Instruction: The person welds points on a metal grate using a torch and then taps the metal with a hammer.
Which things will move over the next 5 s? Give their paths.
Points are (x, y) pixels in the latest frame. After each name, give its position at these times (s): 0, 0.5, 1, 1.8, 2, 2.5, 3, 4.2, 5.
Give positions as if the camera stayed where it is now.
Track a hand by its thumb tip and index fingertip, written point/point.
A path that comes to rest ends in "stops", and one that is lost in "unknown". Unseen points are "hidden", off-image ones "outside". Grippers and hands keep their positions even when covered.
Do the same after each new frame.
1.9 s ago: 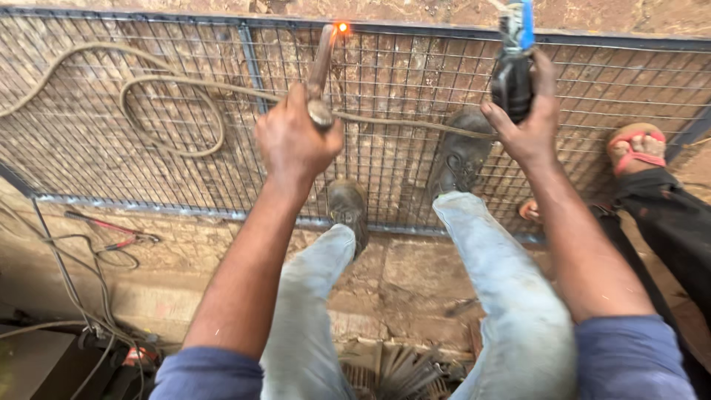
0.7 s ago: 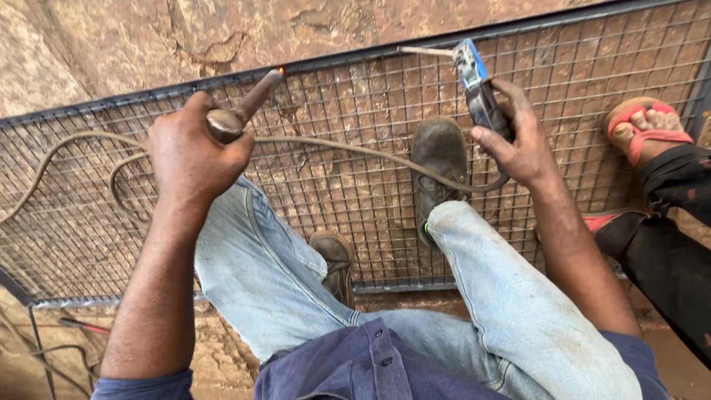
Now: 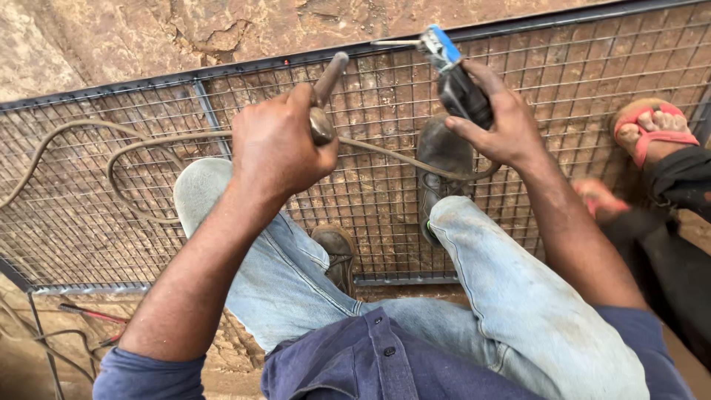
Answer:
metal hammer: (321, 98) (330, 111) (312, 103) (306, 94) (306, 95) (307, 96) (309, 94) (316, 94) (283, 102)
blue and black welding torch (electrode holder): (457, 80) (448, 80) (438, 76) (400, 68) (398, 71) (398, 63) (392, 65) (409, 62) (443, 66)
left hand: (318, 124)/(306, 110) (337, 158)/(322, 137) (315, 145)/(296, 121) (308, 128)/(287, 107) (311, 128)/(285, 110) (314, 132)/(285, 111) (314, 128)/(289, 100) (320, 128)/(289, 94) (277, 129)/(266, 112)
right hand: (449, 125)/(469, 64) (442, 124)/(456, 64) (433, 122)/(443, 62) (407, 115)/(405, 52) (403, 116)/(399, 54) (399, 106)/(406, 52) (400, 113)/(400, 52) (409, 107)/(419, 49) (432, 113)/(454, 54)

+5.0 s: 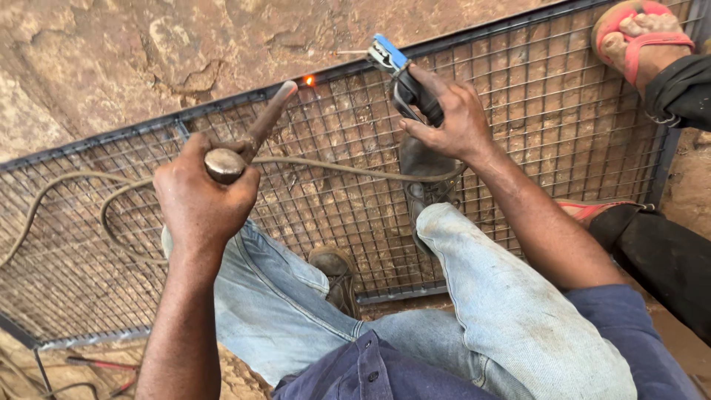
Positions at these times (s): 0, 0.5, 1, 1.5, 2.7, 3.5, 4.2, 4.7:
metal hammer: (250, 139) (291, 139) (313, 141) (336, 133) (331, 117) (330, 113) (328, 98) (330, 99)
blue and black welding torch (electrode holder): (407, 80) (517, 68) (473, 78) (475, 73) (459, 74) (464, 67) (452, 46) (455, 42)
left hand: (247, 165)/(234, 151) (283, 166)/(272, 149) (308, 170)/(298, 154) (336, 173)/(320, 152) (337, 157)/(316, 132) (333, 156)/(311, 133) (344, 137)/(319, 108) (336, 132)/(319, 103)
right hand: (404, 126)/(415, 67) (514, 95)/(523, 50) (464, 124)/(483, 58) (464, 124)/(483, 57) (452, 125)/(466, 62) (454, 122)/(473, 56) (446, 88)/(459, 23) (445, 87)/(462, 22)

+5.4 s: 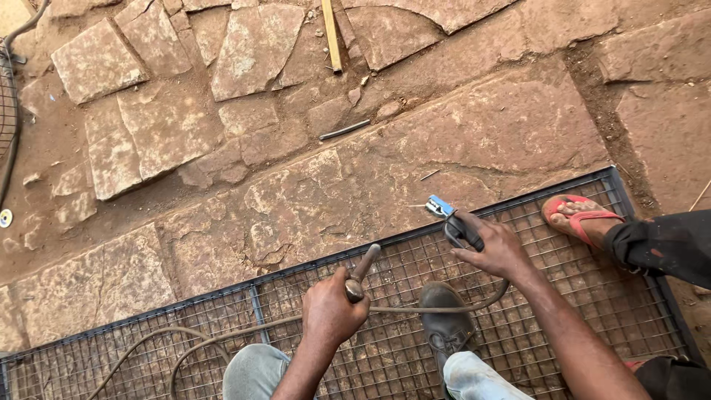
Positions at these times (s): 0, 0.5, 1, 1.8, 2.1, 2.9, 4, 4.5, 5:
metal hammer: (360, 272) (362, 272) (363, 272) (359, 277) (360, 280) (361, 287) (370, 291) (375, 276) (369, 271)
blue and black welding torch (electrode holder): (455, 223) (442, 212) (428, 198) (428, 198) (425, 197) (429, 206) (490, 228) (474, 247) (460, 246)
left hand: (360, 297)/(344, 281) (362, 298)/(347, 281) (367, 299)/(352, 285) (363, 301)/(347, 288) (365, 306)/(350, 290) (365, 319)/(352, 303) (371, 320)/(360, 306) (377, 311)/(369, 285) (378, 305)/(364, 286)
right hand: (455, 255)/(461, 212) (442, 238)/(448, 202) (471, 185)/(479, 145) (483, 165)/(490, 131) (423, 211)/(427, 181) (434, 216)/(436, 210) (488, 264)/(499, 222) (470, 285)/(481, 237) (458, 284)/(467, 238)

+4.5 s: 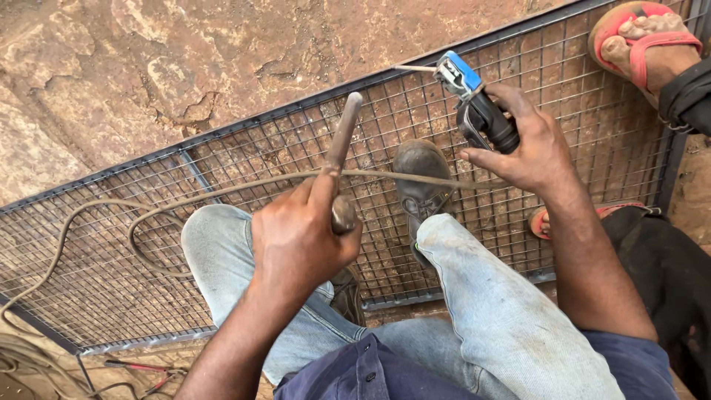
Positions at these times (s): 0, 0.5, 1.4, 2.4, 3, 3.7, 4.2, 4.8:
metal hammer: (336, 164) (328, 150) (317, 151) (320, 150) stops
blue and black welding torch (electrode holder): (477, 104) (456, 100) (414, 100) (407, 97) (401, 99) (406, 93) stops
left hand: (341, 212)/(328, 179) (342, 196)/(321, 173) (326, 191)/(305, 175) (337, 193)/(309, 164) (339, 193)/(310, 164) stops
right hand: (461, 157)/(490, 87) (446, 153)/(467, 86) (419, 148)/(423, 85) (409, 136)/(418, 86) (411, 141)/(409, 88) (410, 130)/(416, 82) (411, 134)/(416, 85) (412, 135)/(416, 87)

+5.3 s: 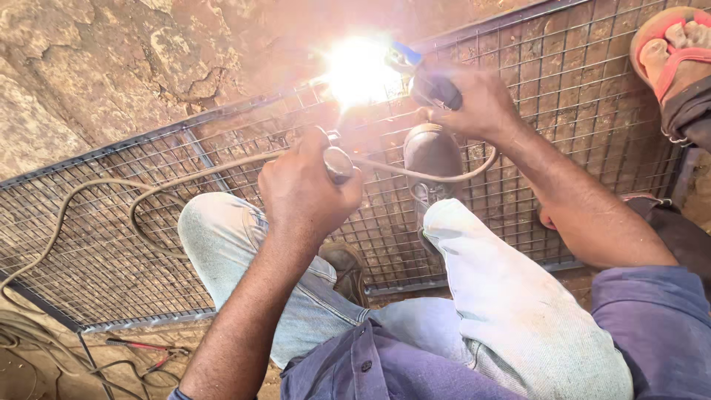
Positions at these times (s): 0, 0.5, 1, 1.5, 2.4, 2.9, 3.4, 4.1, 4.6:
metal hammer: (336, 139) (333, 132) (337, 138) (393, 106) (414, 94) (405, 97) (411, 102) (411, 97) (409, 85)
blue and black welding torch (electrode holder): (428, 80) (490, 54) (555, 70) (521, 75) (468, 69) (473, 61) (467, 60) (468, 59) (485, 61)
left hand: (346, 166)/(325, 143) (339, 162)/(316, 150) (328, 163)/(317, 153) (391, 147)/(372, 126) (415, 140)/(405, 77) (412, 140)/(386, 101) (415, 141)/(411, 59) (413, 134)/(395, 91) (414, 128)/(391, 90)
right hand: (428, 116)/(429, 65) (476, 99)/(501, 45) (533, 115)/(575, 59) (503, 118)/(533, 61) (468, 112)/(472, 57) (469, 104)/(481, 49) (464, 107)/(477, 47) (468, 103)/(481, 49) (478, 101)/(497, 48)

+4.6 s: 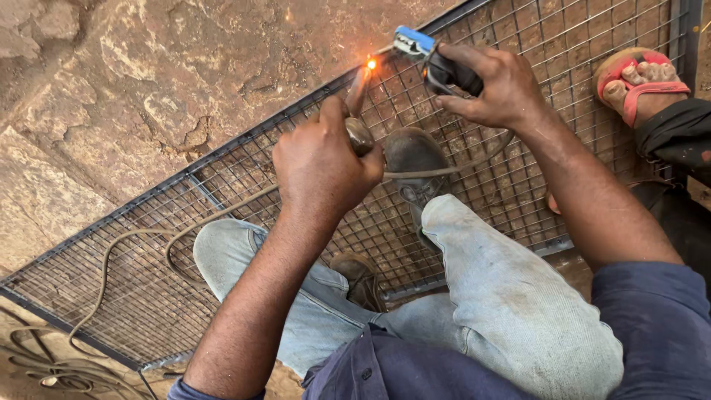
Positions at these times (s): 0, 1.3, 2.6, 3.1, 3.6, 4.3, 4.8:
metal hammer: (355, 108) (198, 183) (211, 172) (232, 159) (375, 174) (445, 84) (457, 79)
blue and black welding torch (electrode holder): (440, 63) (521, 96) hidden (639, 161) (580, 128) (533, 102) (528, 78)
left hand: (369, 145)/(340, 115) (192, 200)/(183, 201) (241, 171)/(189, 167) (256, 150)/(211, 161) (381, 183)/(354, 192) (445, 122)/(433, 101) (506, 139)/(485, 119)
right hand: (443, 102)/(448, 49) (561, 67)/(519, 88) unknown

